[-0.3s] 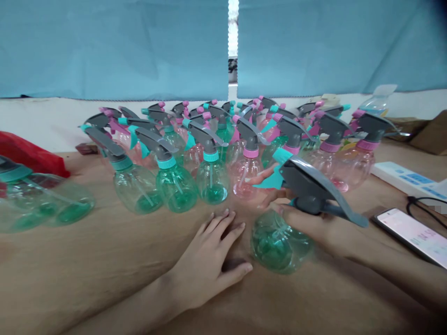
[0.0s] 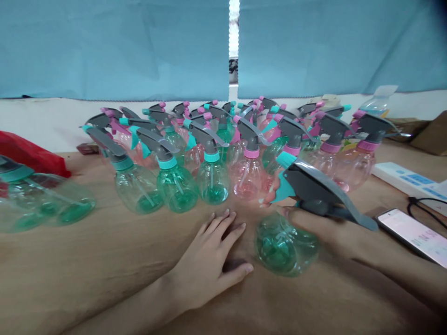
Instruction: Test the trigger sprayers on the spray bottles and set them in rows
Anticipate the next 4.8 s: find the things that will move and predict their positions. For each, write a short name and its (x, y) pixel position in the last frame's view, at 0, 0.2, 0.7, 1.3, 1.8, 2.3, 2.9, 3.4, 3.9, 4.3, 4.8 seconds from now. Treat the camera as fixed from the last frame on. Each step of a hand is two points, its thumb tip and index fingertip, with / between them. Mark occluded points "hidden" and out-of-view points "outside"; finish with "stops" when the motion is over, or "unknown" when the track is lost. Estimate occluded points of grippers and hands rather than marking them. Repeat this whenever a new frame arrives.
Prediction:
green spray bottle with grey trigger head: (292, 226) (293, 227) (289, 224) (247, 241) (74, 291) (69, 221) (90, 201) (92, 190) stops
green spray bottle with grey trigger head: (133, 181) (133, 181) (133, 181) (133, 181) (133, 181) (105, 199) (118, 193) (83, 231) (138, 278) (250, 273) (291, 257)
left hand: (251, 269)/(246, 228) (252, 270)/(246, 228) (251, 269)/(246, 228) (239, 290)/(227, 229) (90, 318)/(74, 275) (63, 237)/(52, 211) (91, 210)/(71, 186) (69, 219)/(50, 190) (150, 313)/(136, 255) outside/(230, 254) (276, 316)/(257, 231)

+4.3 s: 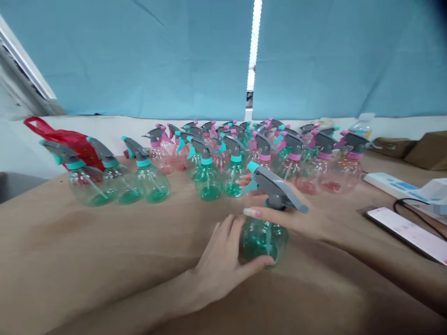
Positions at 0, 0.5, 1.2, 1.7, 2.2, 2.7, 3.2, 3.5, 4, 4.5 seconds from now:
green spray bottle with grey trigger head: (267, 224) (292, 213) (290, 205) (288, 200) (288, 200) (288, 200) (290, 202) (293, 204) (291, 198) (292, 200)
left hand: (270, 260)/(253, 216) (285, 262)/(270, 208) (271, 248)/(261, 216) stops
right hand: (249, 212)/(245, 187) (278, 184)/(275, 176) (277, 177)/(276, 176) (273, 174)/(266, 166) unknown

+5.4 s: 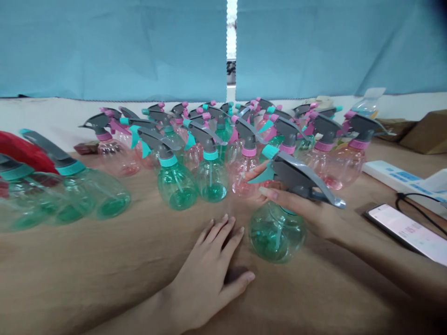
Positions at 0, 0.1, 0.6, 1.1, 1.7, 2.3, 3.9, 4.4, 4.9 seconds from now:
right hand: (255, 187)/(244, 175) (254, 187)/(244, 176) (260, 185)/(251, 183) (264, 186)/(271, 197) (250, 204)/(241, 176) (260, 203)/(244, 206) (247, 205)/(249, 205) (258, 195)/(254, 194) (260, 197)/(258, 198)

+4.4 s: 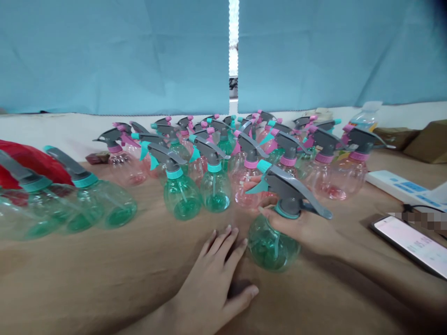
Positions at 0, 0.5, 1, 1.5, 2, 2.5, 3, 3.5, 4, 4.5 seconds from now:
right hand: (261, 207)/(258, 206) (263, 209)/(261, 210) (275, 216)/(268, 221) (270, 217)/(255, 217) (261, 211)/(253, 211) (268, 207)/(261, 216) (269, 209)/(263, 214) (268, 212)/(261, 214) (269, 214)/(262, 201) (260, 209)/(246, 198)

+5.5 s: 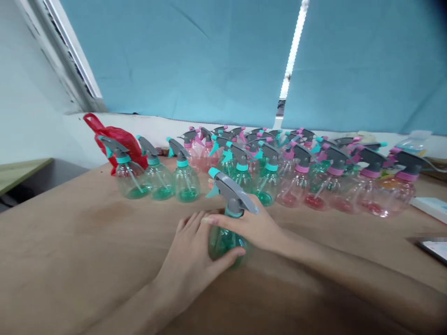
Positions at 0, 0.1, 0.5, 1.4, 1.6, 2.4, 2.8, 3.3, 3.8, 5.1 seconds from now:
green spray bottle with grey trigger head: (230, 230) (221, 225) (209, 191) (212, 177) stops
green spray bottle with grey trigger head: (242, 177) (242, 177) (242, 177) (240, 184) (246, 191) (323, 225) (335, 226) (344, 212) (350, 216) (344, 214)
left hand: (242, 246)/(226, 221) (231, 238)/(216, 215) (215, 200)/(201, 183) (220, 188)/(206, 168) (236, 210)/(224, 188) (337, 260)/(314, 208) (337, 268)/(316, 212) (318, 260)/(302, 218) (311, 254)/(302, 221) (307, 243)/(303, 223)
right hand: (210, 222)/(219, 212) (207, 228)/(208, 198) (242, 169)/(245, 160) (242, 157)/(249, 165) (249, 163)/(256, 171) (339, 212)/(329, 189) (344, 193)/(341, 185) (339, 185)/(331, 181) (341, 185)/(334, 190) (339, 182)/(341, 189)

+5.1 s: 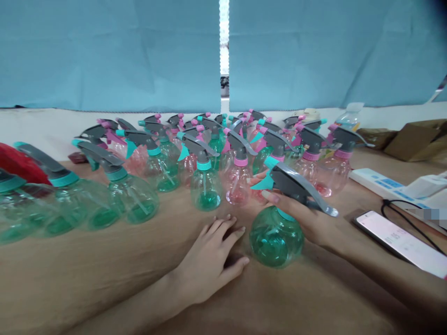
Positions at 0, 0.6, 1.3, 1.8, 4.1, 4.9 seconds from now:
green spray bottle with grey trigger head: (280, 223) (280, 224) (287, 233) hidden (284, 232) (284, 231)
right hand: (263, 192)/(269, 198) (263, 194)/(268, 199) (271, 205)/(269, 219) unknown

